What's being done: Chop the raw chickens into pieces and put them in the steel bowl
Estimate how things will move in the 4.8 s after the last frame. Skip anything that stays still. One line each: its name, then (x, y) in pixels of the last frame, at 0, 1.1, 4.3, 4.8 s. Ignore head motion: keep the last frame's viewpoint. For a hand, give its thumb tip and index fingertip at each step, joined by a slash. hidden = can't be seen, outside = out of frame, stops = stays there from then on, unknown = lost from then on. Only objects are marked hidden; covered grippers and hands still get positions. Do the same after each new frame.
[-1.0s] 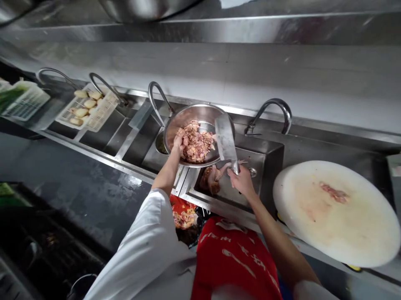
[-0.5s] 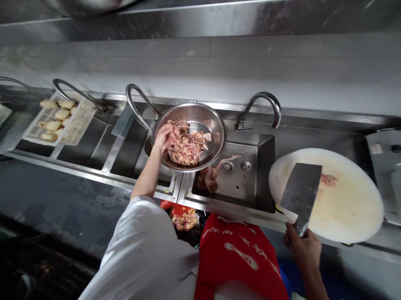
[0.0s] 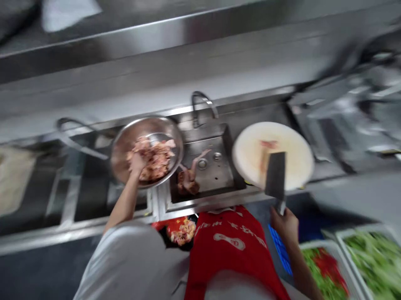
steel cleaver: (276, 178) (326, 169) hidden hidden
handful of chopped chicken scraps: (268, 146) (279, 144) (136, 149) hidden
left hand: (153, 152)/(152, 150) (271, 146)/(271, 143) (140, 145)/(136, 144) (131, 139)/(134, 144)
right hand: (271, 208)/(275, 213) (332, 194)/(332, 201) unknown

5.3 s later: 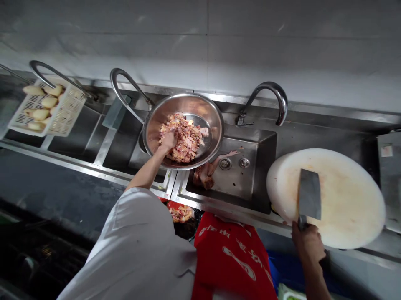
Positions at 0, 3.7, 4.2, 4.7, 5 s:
steel cleaver: (309, 197) (380, 204) outside outside outside
raw chicken leg with foot: (200, 176) (344, 211) (354, 187) (346, 183) (369, 194)
left hand: (179, 135)/(178, 132) (321, 212)/(305, 211) (339, 218)/(326, 217) (347, 170)/(338, 154) (360, 189)/(345, 175)
right hand: (294, 220)/(306, 225) (389, 237)/(374, 229) outside/(393, 250) outside outside

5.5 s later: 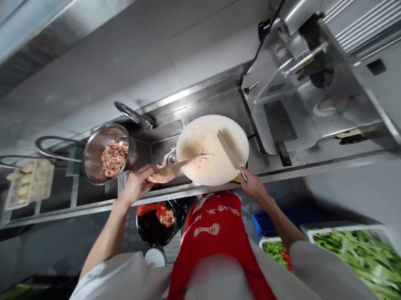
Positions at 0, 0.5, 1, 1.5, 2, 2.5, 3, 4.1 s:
steel cleaver: (230, 152) (203, 131) (186, 137) (180, 139) (196, 137) (204, 168) (193, 188) (190, 187)
raw chicken leg with foot: (170, 171) (163, 184) (151, 177) (149, 178) (145, 182) (153, 195) (152, 198) (149, 197)
left hand: (155, 181)/(159, 173) (152, 192)/(158, 184) (138, 184)/(146, 176) (136, 185)/(145, 177) (138, 191)/(139, 184) (147, 203)/(147, 198) (147, 205)/(147, 202) (145, 205)/(144, 203)
right hand: (240, 175)/(239, 169) (211, 158)/(213, 154) (202, 152)/(203, 151) (194, 151)/(197, 152) (206, 154)/(208, 155) (205, 197)/(208, 193) (194, 211)/(197, 207) (187, 210)/(189, 207)

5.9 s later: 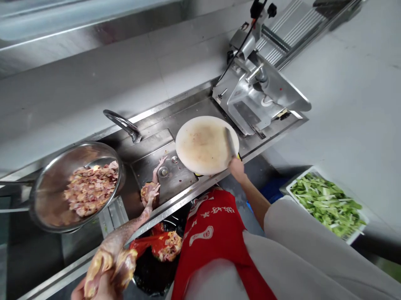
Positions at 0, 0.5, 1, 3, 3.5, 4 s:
steel cleaver: (230, 143) (207, 133) hidden (239, 141) (231, 133) (217, 131)
raw chicken leg with foot: (118, 243) (114, 255) (119, 264) (198, 143) (199, 142) (200, 150)
left hand: (112, 267)/(99, 273) (105, 281)/(89, 289) (109, 293)/(96, 297) (194, 140)/(200, 141) (199, 144)/(199, 150) (214, 171)/(210, 175)
right hand: (230, 162)/(231, 160) (209, 154)/(209, 153) unknown

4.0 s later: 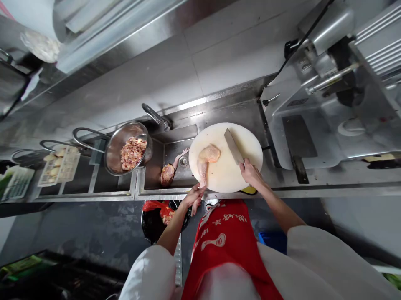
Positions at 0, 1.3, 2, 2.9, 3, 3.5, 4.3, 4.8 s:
steel cleaver: (234, 148) (220, 163) (222, 158) (208, 168) (206, 170) (201, 155) (215, 150) (214, 154)
raw chicken leg with foot: (206, 160) (200, 173) (202, 172) (202, 177) stops
left hand: (207, 188)/(205, 188) (200, 200)/(199, 204) (205, 203)/(205, 208) (209, 209)/(209, 212) (207, 208)/(207, 211) (205, 207)/(205, 212) (207, 208)/(208, 211) (209, 208)/(208, 212)
right hand: (241, 164)/(243, 163) (275, 239)/(282, 229) (232, 175)/(234, 168) unknown

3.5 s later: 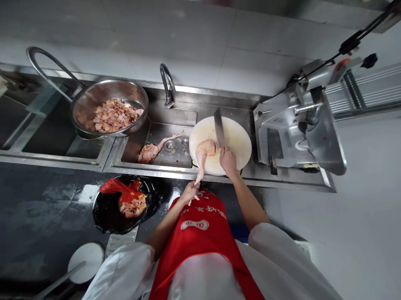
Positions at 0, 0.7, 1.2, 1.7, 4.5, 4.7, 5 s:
steel cleaver: (219, 129) (229, 130) (227, 133) (225, 136) (229, 148) (213, 145) (226, 116)

